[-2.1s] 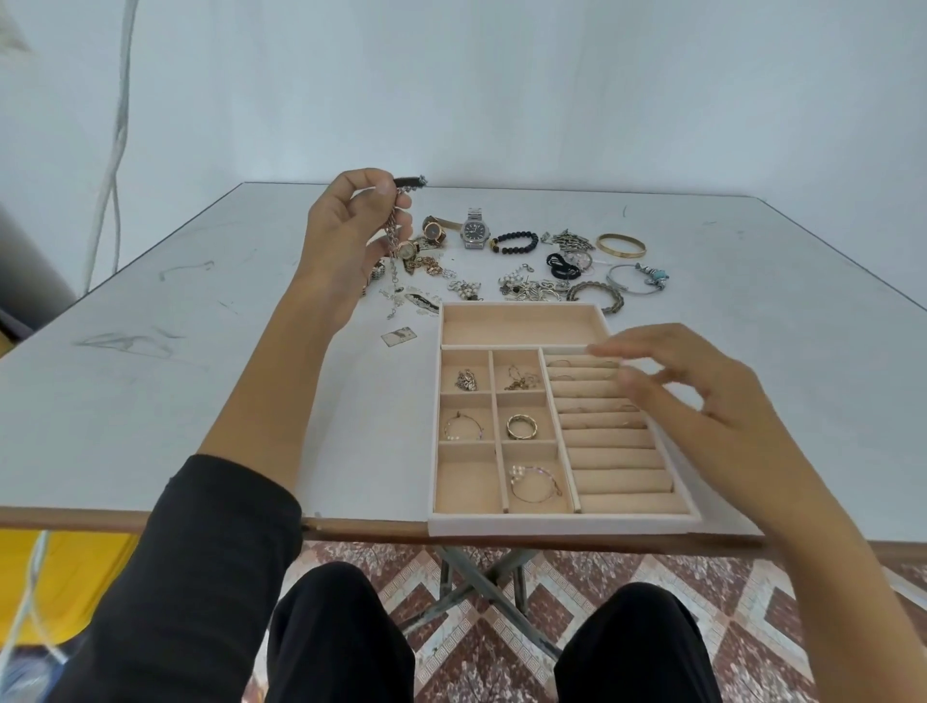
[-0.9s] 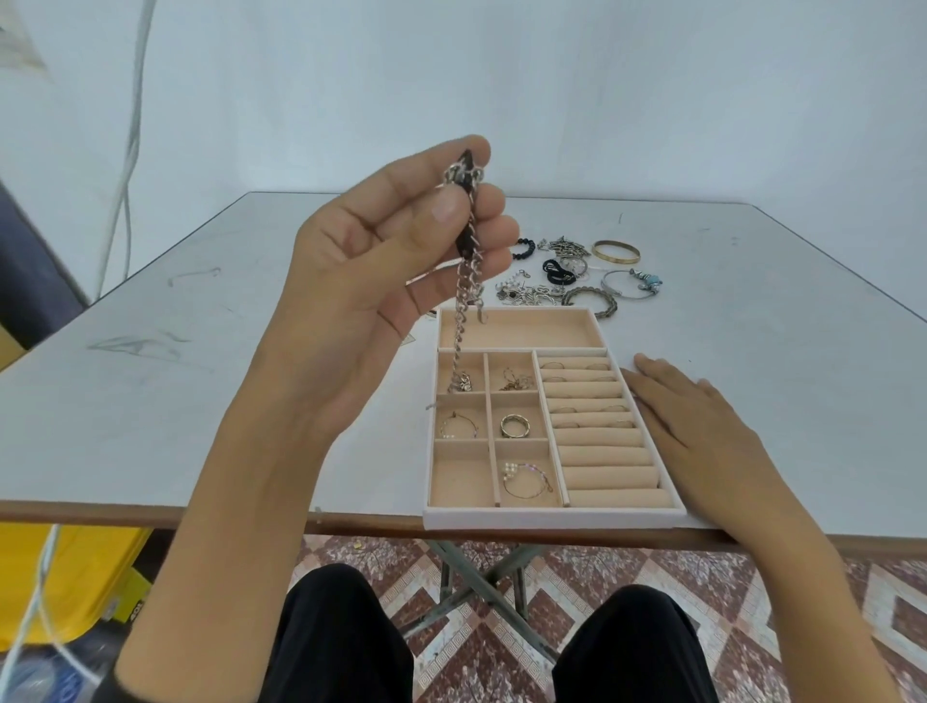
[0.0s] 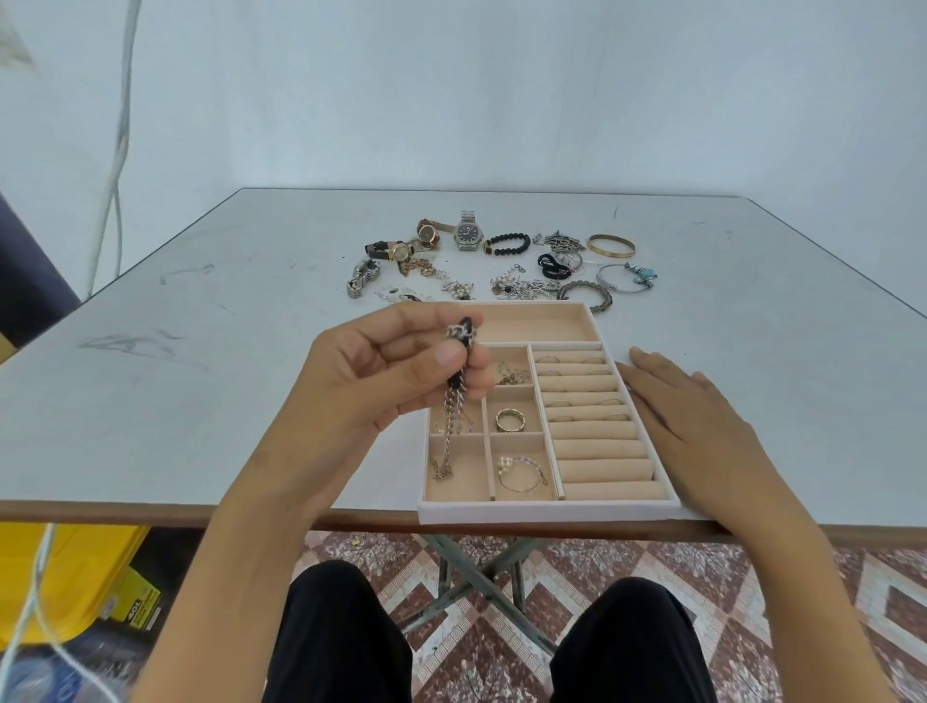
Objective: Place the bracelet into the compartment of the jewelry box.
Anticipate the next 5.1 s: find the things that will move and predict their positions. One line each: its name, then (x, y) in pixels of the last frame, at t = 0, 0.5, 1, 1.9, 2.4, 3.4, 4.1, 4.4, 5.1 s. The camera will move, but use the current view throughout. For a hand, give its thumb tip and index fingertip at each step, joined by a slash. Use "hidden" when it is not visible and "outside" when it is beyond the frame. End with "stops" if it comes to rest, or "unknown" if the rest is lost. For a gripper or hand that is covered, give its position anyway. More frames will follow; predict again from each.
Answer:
silver chain bracelet with black bar: (456, 377) (457, 442) (468, 465) (467, 480) (454, 483) stops
silver ribbed claw-shaped jewelry piece: hidden hidden hidden hidden hidden hidden (519, 280) (517, 273) (518, 214)
small silver ring: hidden hidden hidden hidden hidden hidden hidden (440, 272) (451, 245)
left hand: (463, 360)/(486, 317) (475, 421)/(477, 411) (496, 465)/(481, 453) (488, 464)/(479, 465) (480, 418)/(480, 421) (440, 282)/(447, 278) (430, 287)/(446, 279) (421, 262)/(438, 259) (442, 245)/(454, 236)
right hand: (633, 391)/(597, 355) (631, 391)/(595, 354) (625, 383)/(597, 355) (633, 391)/(597, 354) (633, 391)/(597, 354) (621, 379)/(589, 364) (513, 278)/(514, 274) (518, 260)/(517, 261) (525, 205)/(524, 212)

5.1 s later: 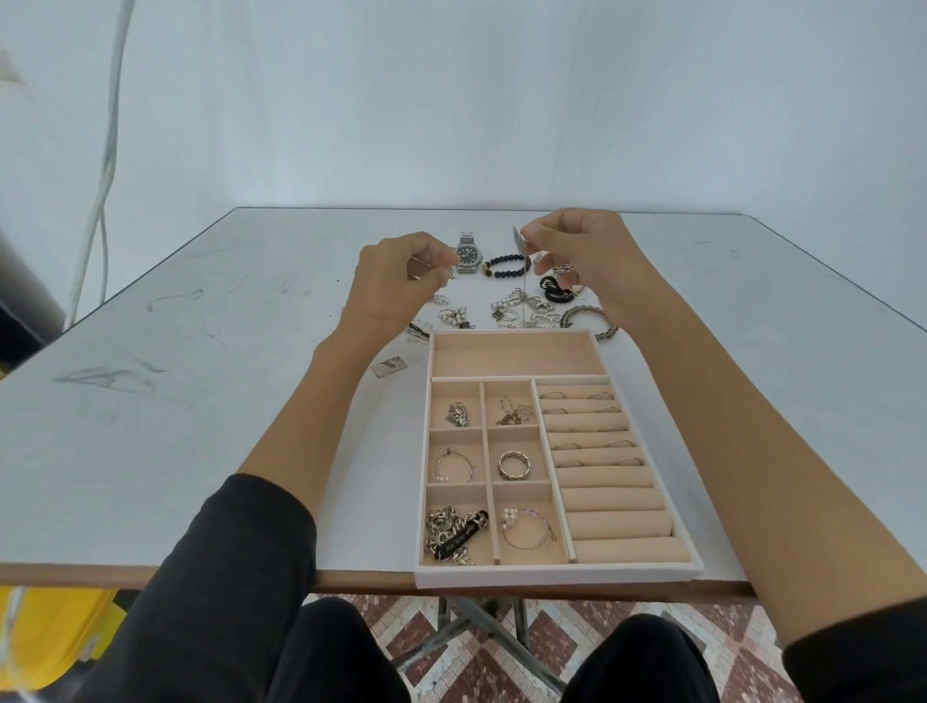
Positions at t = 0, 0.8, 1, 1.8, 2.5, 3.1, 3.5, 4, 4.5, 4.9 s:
silver ribbed claw-shaped jewelry piece: (520, 241) (541, 247) (544, 244) (531, 276) (532, 265) (526, 248) (528, 253) (526, 269) (526, 259) (525, 254)
small silver ring: (450, 271) (457, 289) (458, 290) (458, 298) (457, 294) (465, 302) (468, 306) stops
left hand: (441, 272)/(453, 262) (450, 293)/(461, 283) (451, 295)/(462, 287) (452, 301)/(464, 294) (444, 299)/(462, 292) (455, 305)/(473, 304) (456, 304)/(472, 304) (458, 308)/(472, 308) stops
right hand: (528, 231)/(526, 238) (548, 249)/(544, 253) (550, 246)/(556, 249) (545, 276)/(540, 257) (539, 263)/(545, 262) (536, 265)/(539, 245) (536, 271)/(526, 247) (531, 267)/(534, 264) (538, 256)/(543, 250) (534, 253)/(540, 249)

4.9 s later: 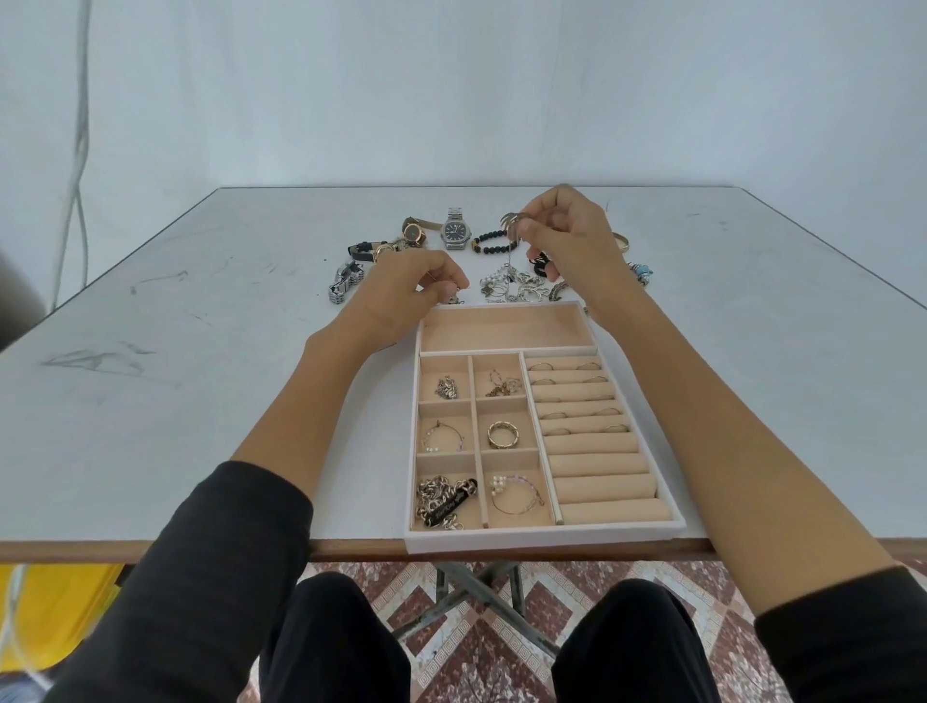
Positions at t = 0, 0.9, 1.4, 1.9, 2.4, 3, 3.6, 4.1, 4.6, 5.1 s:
silver ribbed claw-shaped jewelry piece: (511, 226) (512, 231) (495, 240) (494, 250) (493, 245) (524, 257) (519, 263) (514, 263) (490, 301) (498, 376)
small silver ring: (459, 286) (476, 283) (490, 284) (492, 285) (494, 285) (487, 278) (468, 276) (455, 251) (438, 216) (441, 226)
left hand: (449, 286)/(462, 286) (464, 279)/(477, 280) (484, 280)/(493, 279) (487, 286)/(494, 283) (492, 283)/(501, 281) (485, 275)/(495, 269) (461, 268)/(470, 273) (449, 248)/(461, 248) (430, 213)/(437, 208) (432, 230)/(444, 219)
right hand: (521, 226)/(527, 221) (519, 222)/(524, 222) (505, 239)/(512, 238) (497, 241)/(508, 243) (506, 244)/(516, 244) (524, 257)/(530, 254) (524, 260)/(530, 256) (515, 259)/(522, 255) (491, 292)/(495, 286) (484, 365)/(492, 355)

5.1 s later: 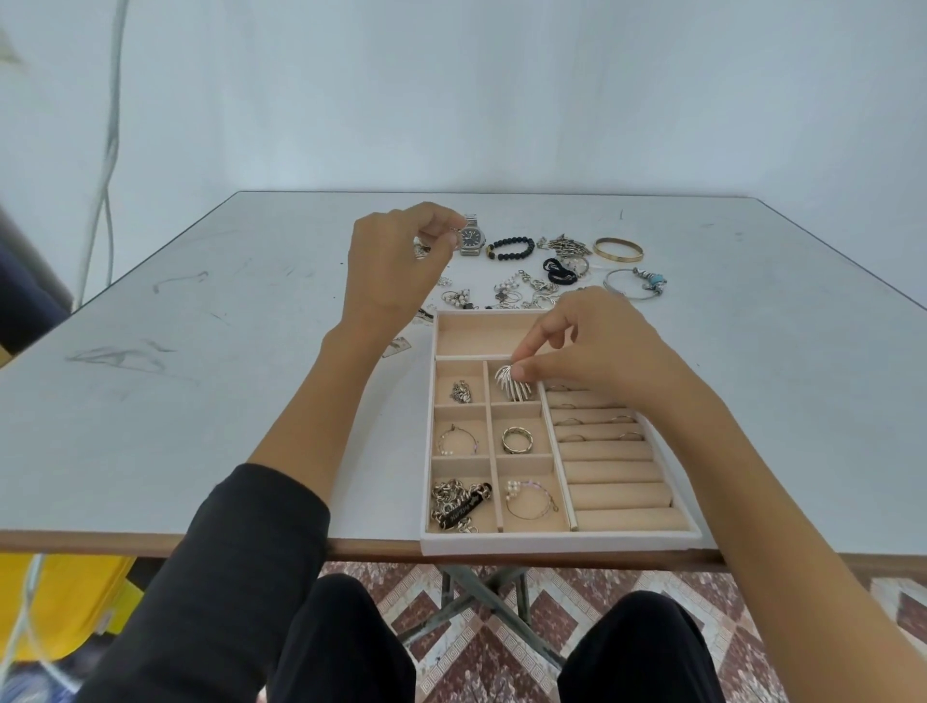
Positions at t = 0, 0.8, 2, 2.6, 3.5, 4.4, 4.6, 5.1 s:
small silver ring: (458, 232) (464, 244) (460, 387) (456, 395) stops
left hand: (450, 236)/(461, 226) (461, 243)/(469, 233) (468, 384)/(474, 384) (467, 302)/(479, 297) (494, 277)/(486, 293) (501, 288)/(499, 280) (500, 290)/(490, 282) (493, 259)/(487, 260)
right hand: (499, 370)/(508, 361) (528, 338)/(527, 340) (629, 379)/(600, 346) (629, 379)/(600, 345) (512, 286)/(517, 280) (521, 293)/(522, 287) (519, 299)/(523, 290) (512, 278)/(523, 270)

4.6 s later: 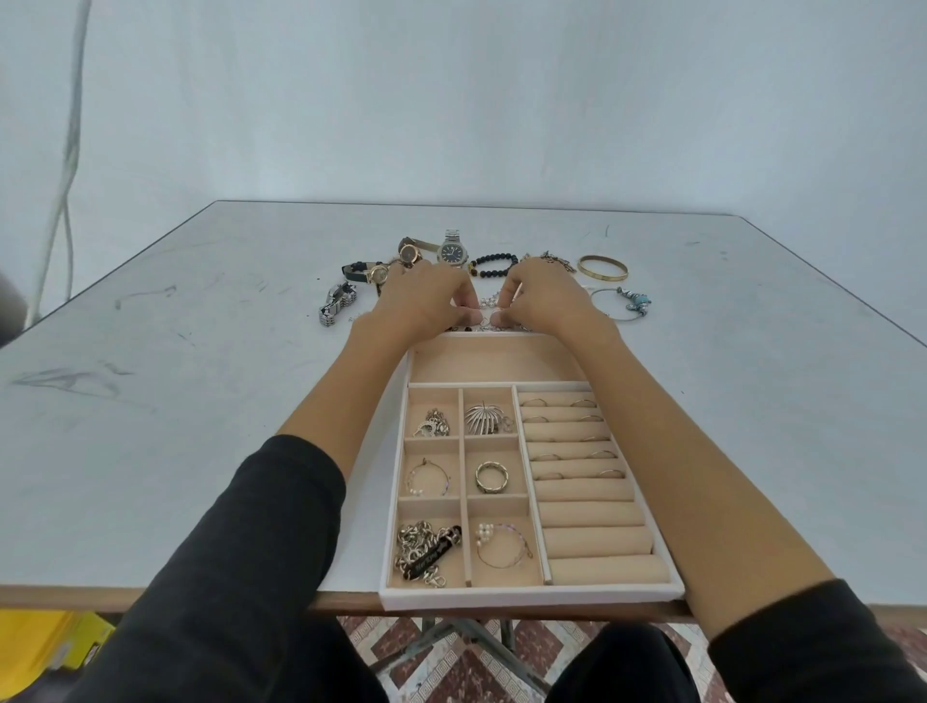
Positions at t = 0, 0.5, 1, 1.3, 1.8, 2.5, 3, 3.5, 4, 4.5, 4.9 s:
thin ring: hidden (494, 299) (514, 283) (524, 346) (607, 460) (612, 468) (607, 474) stops
thin ring: hidden (474, 282) (495, 266) (493, 295) (486, 311) (480, 313) (482, 317) (492, 324) (574, 475) (561, 487) (567, 479)
left hand: (481, 309)/(471, 301) (473, 278)/(466, 280) (496, 263)/(488, 264) (495, 292)/(487, 294) (490, 307)/(481, 308) (483, 310)/(474, 309) (485, 312)/(478, 312) (498, 323)/(487, 318) (594, 488)/(583, 472) (583, 494)/(572, 488) (589, 483)/(578, 479)
right hand: (500, 319)/(504, 310) (493, 298)/(504, 290) (513, 284)/(528, 277) (521, 351)/(530, 341) (601, 471)/(623, 467) (629, 477)/(626, 476) (612, 486)/(619, 476) (627, 440)/(620, 389) (648, 454)/(615, 385) (629, 438)/(617, 389) (630, 440)/(617, 387)

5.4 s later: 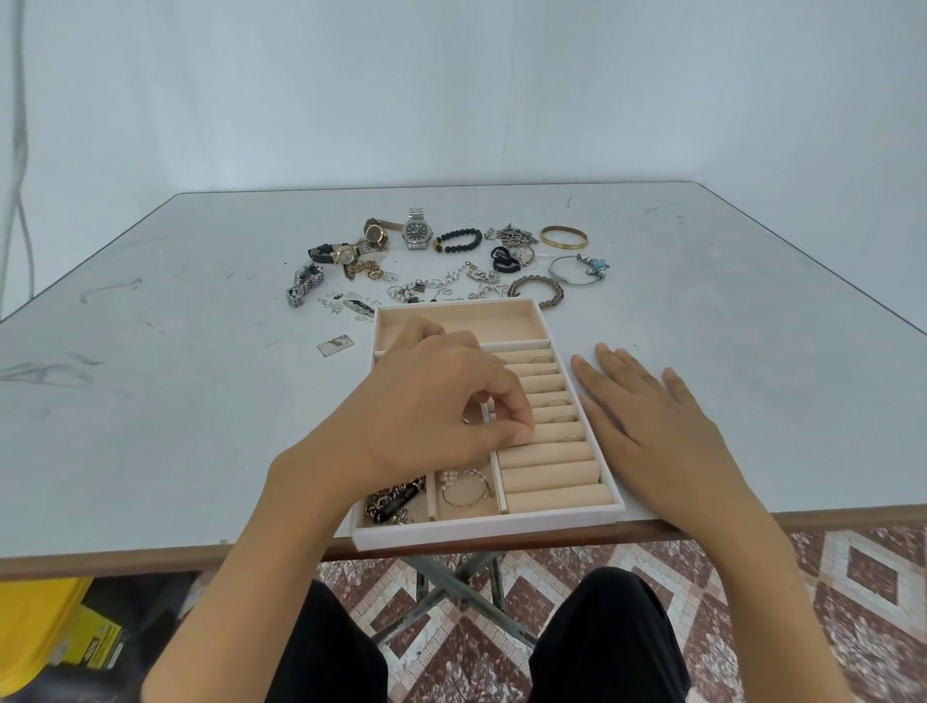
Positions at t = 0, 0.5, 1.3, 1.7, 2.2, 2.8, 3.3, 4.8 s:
thin silver ring: hidden hidden hidden hidden hidden (390, 287) (393, 269) (481, 369)
thin ring: hidden hidden hidden hidden hidden (432, 282) (439, 261) (550, 381)
left hand: (540, 426)/(530, 426) (540, 424)/(527, 425) (389, 265)/(393, 266) (394, 279)/(398, 274) (384, 284)/(393, 282) (389, 288)/(388, 279) (384, 265)/(387, 260) (483, 368)/(479, 360)
right hand: (582, 390)/(572, 344) (582, 391)/(572, 343) (586, 388)/(570, 342) (569, 385)/(557, 351) (449, 271)/(440, 269) (439, 286)/(438, 273) (441, 266)/(450, 256) (555, 389)/(558, 381)

